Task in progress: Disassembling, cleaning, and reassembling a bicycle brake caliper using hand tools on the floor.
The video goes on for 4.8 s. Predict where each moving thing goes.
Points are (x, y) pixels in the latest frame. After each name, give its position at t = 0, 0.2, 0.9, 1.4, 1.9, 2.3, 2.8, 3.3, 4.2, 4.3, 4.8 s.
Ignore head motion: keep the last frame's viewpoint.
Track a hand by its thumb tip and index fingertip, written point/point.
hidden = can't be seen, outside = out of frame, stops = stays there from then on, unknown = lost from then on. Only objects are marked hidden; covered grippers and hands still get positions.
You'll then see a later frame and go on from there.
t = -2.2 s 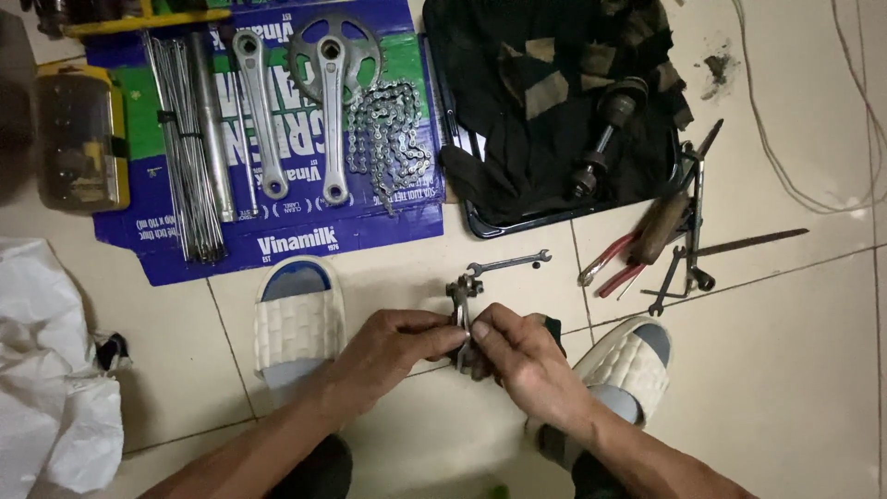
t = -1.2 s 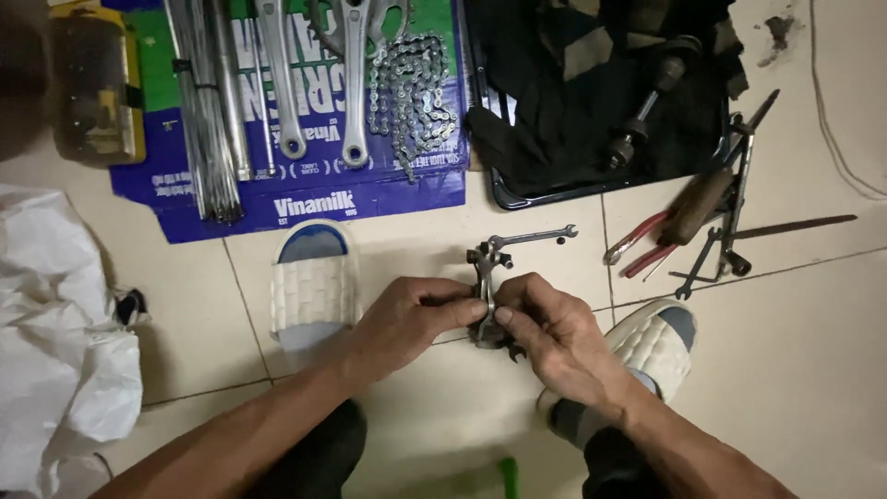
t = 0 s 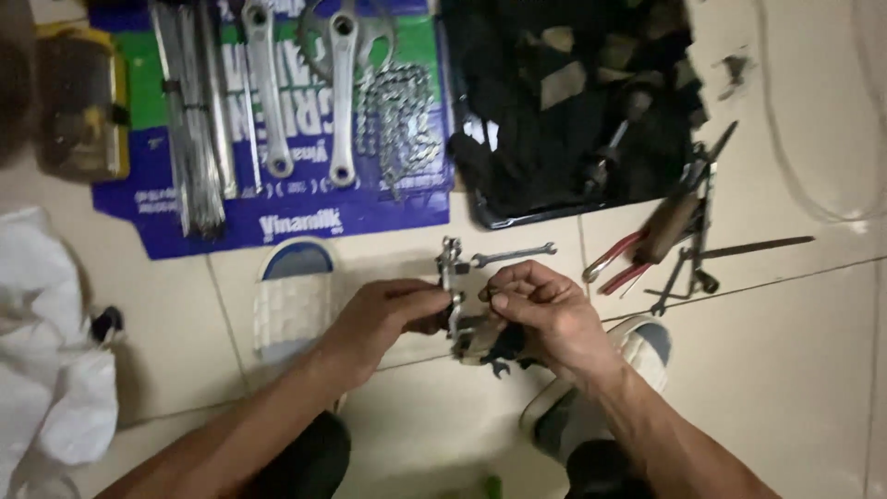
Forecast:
small dark nut: (486, 294) (465, 302) hidden hidden hidden hidden hidden hidden hidden hidden hidden
left hand: (442, 292)/(450, 300) (439, 295)/(449, 296) (448, 306)/(449, 301) (446, 306)/(450, 305) (444, 311)/(449, 308) (447, 313)/(452, 311) (450, 314)/(454, 315) (452, 320)/(457, 316) (451, 322)/(457, 319) (450, 320)/(455, 317) (445, 304)/(451, 294)
right hand: (497, 302)/(497, 283) (478, 310)/(478, 291) (469, 309)/(464, 302) (469, 317)/(467, 301) (469, 315)/(465, 303) (466, 324)/(466, 305) (464, 324)/(463, 312) (476, 301)/(465, 339) (478, 319)/(465, 323) (478, 316)/(467, 318) (473, 315)/(469, 297)

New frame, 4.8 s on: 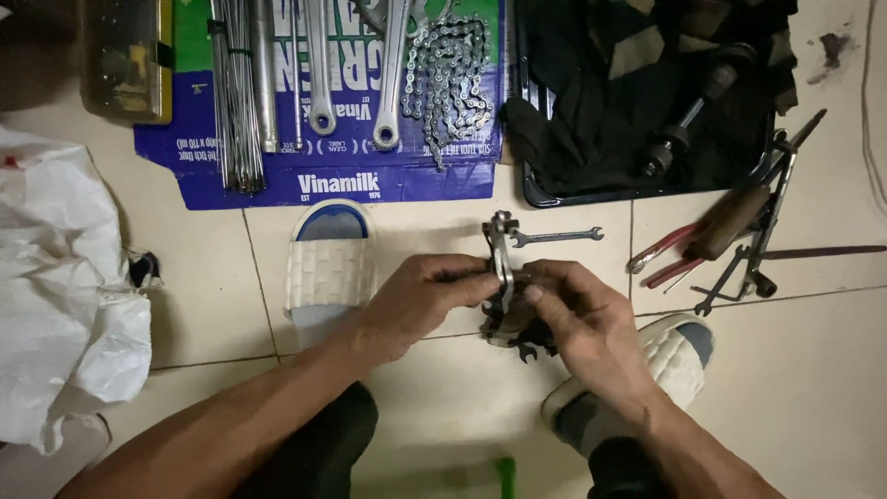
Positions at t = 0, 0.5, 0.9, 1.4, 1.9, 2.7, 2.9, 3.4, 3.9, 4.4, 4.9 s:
silver bicycle brake caliper: (502, 263) (474, 256) (467, 244) (464, 227) (465, 233) (478, 263) (485, 283) (485, 291) (482, 291) (484, 275) (480, 276)
small open-ended wrench: (557, 237) (548, 243) (551, 264) (503, 287) (508, 288) (521, 286) (523, 288) (521, 295) (537, 274) (531, 294) (539, 296)
left hand: (494, 282)/(498, 272) (473, 268)/(470, 255) (470, 255)/(467, 243) (476, 262)/(471, 245) (480, 271)/(476, 257) (478, 262)/(469, 287) (480, 273)/(474, 297) (485, 284)/(479, 305) (485, 294)/(474, 313) (483, 286)/(476, 303) (479, 281)/(480, 291)
right hand: (522, 297)/(519, 277) (563, 239)/(563, 235) (553, 278)/(548, 261) (508, 303)/(508, 292) (510, 306)/(509, 290) (522, 293)/(512, 281) (529, 295)/(520, 286) (524, 306)/(513, 297) (556, 289)/(540, 268) (499, 310)/(498, 317) (511, 305)/(506, 321)

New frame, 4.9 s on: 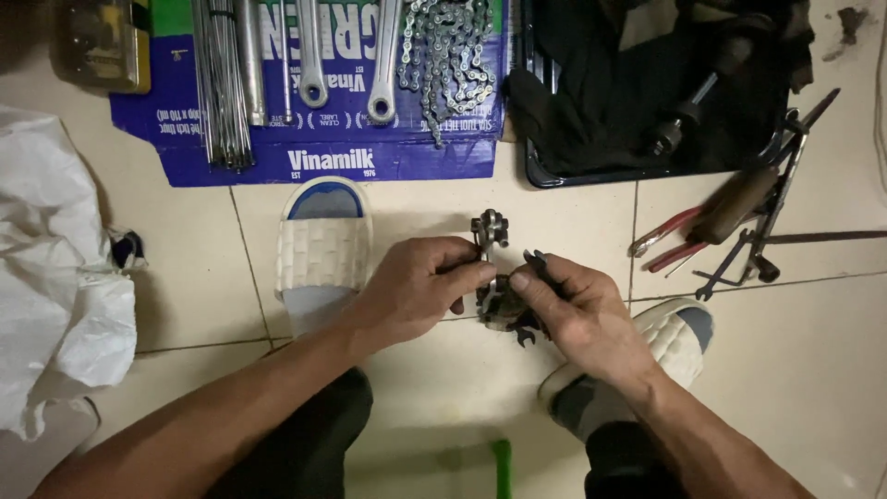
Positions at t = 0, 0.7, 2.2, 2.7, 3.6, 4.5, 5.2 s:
small open-ended wrench: (549, 280) (562, 260) (531, 273) (532, 271) stops
right hand: (518, 289)/(513, 305) (526, 274)/(532, 267) (495, 292)/(497, 286) (497, 283)/(496, 289) (491, 293)/(495, 279) (499, 290)/(499, 282) (496, 292)/(503, 279)

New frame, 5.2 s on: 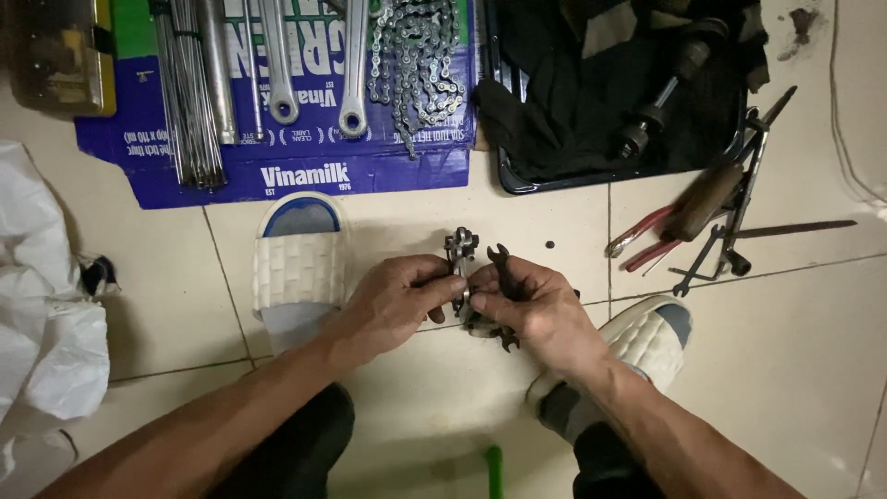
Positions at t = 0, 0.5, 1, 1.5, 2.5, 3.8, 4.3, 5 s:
silver bicycle brake caliper: (460, 270) (460, 270) (460, 272) (457, 273) (455, 262) (455, 263) (453, 260) (451, 254)
small open-ended wrench: (507, 277) (506, 279) (508, 281) (505, 282) (511, 262) (538, 240) (543, 230) hidden
left hand: (458, 279)/(459, 289) (458, 279)/(459, 287) (459, 282)/(458, 290) (454, 282)/(453, 291) (459, 270)/(455, 284) (453, 275)/(453, 291) (450, 267)/(451, 285) (444, 261)/(451, 272)
right hand: (472, 305)/(478, 292) (471, 294)/(470, 288) (472, 304)/(477, 297) (466, 302)/(470, 301) (471, 281)/(483, 285) (520, 261)/(518, 267) (546, 235)/(551, 217) (464, 305)/(457, 264)

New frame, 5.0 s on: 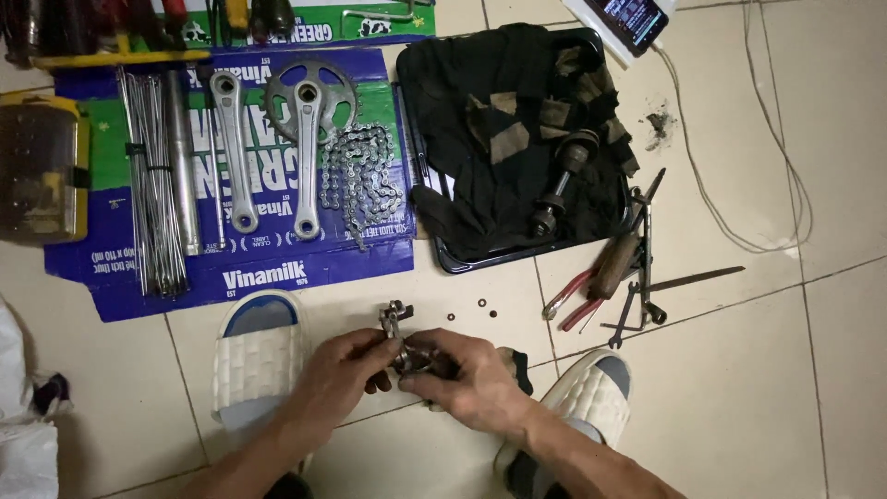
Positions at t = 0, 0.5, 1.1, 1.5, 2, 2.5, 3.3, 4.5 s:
curved silver brake arm: hidden hidden hidden hidden (407, 367) (414, 364) (414, 359) (406, 344)
small open-ended wrench: hidden hidden (451, 352) hidden hidden hidden (441, 333) (441, 333)
left hand: (392, 348)/(401, 357) (392, 331)/(395, 348) (384, 328)/(391, 339) (386, 332)/(396, 345) (389, 331)/(405, 339) (396, 350)/(399, 349) (389, 339)/(400, 344) (406, 348)/(398, 336)
right hand: (411, 389)/(403, 351) (433, 355)/(439, 330) (450, 357)/(448, 340) (426, 411)/(425, 312) (431, 419)/(420, 323) (441, 421)/(425, 326) (442, 411)/(427, 351) (420, 384)/(412, 369)

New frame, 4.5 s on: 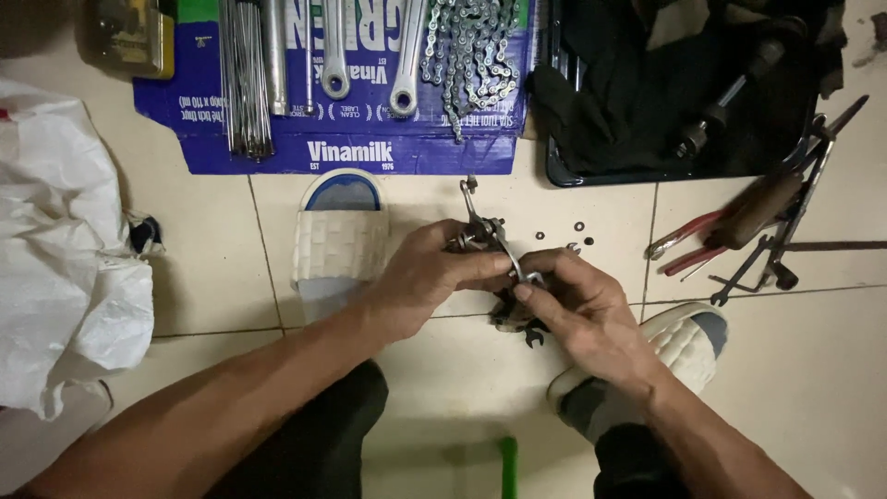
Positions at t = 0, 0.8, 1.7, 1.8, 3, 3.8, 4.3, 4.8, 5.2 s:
silver bicycle brake caliper: (496, 247) (492, 252) (497, 252) (484, 245) (509, 251) (509, 269) (484, 234) stops
curved silver brake arm: (509, 256) (500, 262) (506, 263) (531, 258) (619, 226) stops
left hand: (506, 261)/(490, 246) (500, 277)/(487, 257) (489, 248)/(494, 250) (485, 246)/(490, 248) (499, 261)/(518, 244) (497, 285)/(511, 279) (480, 251)/(484, 255) (473, 248)/(475, 254) (477, 252)/(480, 246)
right hand: (515, 303)/(507, 285) (496, 305)/(505, 295) (515, 304)/(513, 294) (532, 295)/(533, 283) (512, 283)/(509, 266) (510, 303)/(516, 297) (573, 221)/(587, 212) (593, 219)/(597, 213) (490, 273)/(487, 260)

